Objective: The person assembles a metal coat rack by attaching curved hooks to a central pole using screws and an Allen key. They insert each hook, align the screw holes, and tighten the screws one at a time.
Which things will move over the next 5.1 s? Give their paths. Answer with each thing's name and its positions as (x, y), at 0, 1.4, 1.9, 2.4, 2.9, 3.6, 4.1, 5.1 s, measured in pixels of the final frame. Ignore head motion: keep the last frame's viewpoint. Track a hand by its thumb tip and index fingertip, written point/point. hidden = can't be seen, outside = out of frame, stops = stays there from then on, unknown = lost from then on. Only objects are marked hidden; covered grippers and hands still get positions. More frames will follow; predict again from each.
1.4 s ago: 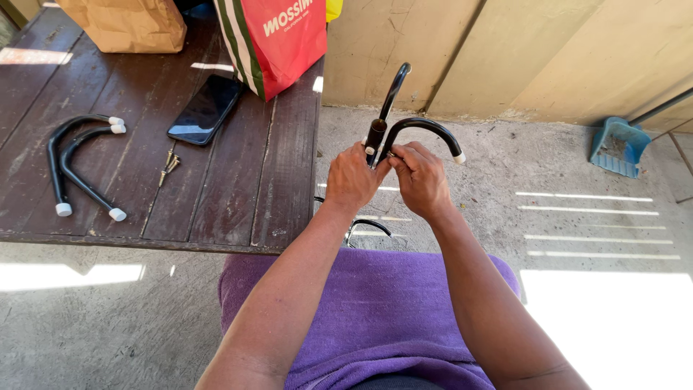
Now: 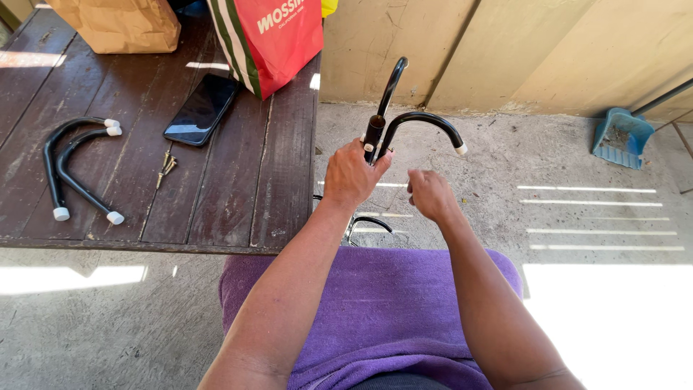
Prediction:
right hand: (415, 169)/(409, 194) (397, 153)/(398, 152) (396, 152)/(399, 152) (387, 170)/(390, 161) (406, 128)/(408, 131) (407, 164)/(403, 130) (399, 193)/(393, 177) (390, 182)/(391, 173)

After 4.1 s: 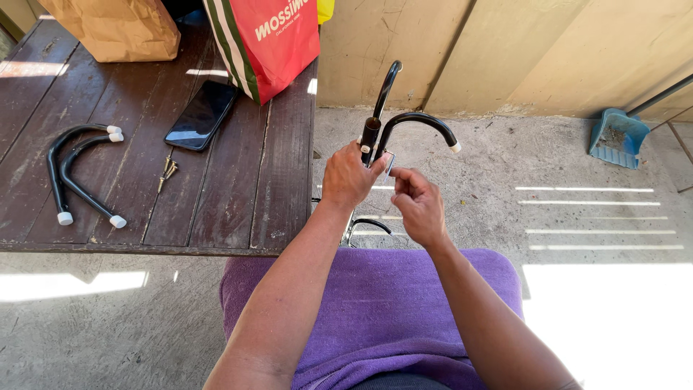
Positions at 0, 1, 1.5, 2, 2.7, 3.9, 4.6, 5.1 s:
small silver Allen key: (390, 164) (390, 164) (397, 148) (387, 168) (386, 171) (403, 136) hidden hidden
brass screw: (161, 183) (161, 183) (161, 183) (161, 183) (161, 183) (161, 183) (161, 183) (218, 187)
left hand: (389, 158)/(364, 159) (391, 157)/(366, 158) (388, 159)/(365, 163) (390, 159)/(362, 159) (389, 161)/(363, 160) (387, 162)/(362, 157) (194, 173)/(189, 174) (111, 203)/(122, 199)
right hand: (395, 194)/(389, 178) (385, 183)/(387, 175) (401, 134)/(406, 139) (388, 189)/(399, 166) (377, 180)/(389, 162) (397, 138)/(393, 146) (270, 193)/(272, 184) (144, 192)/(144, 181)

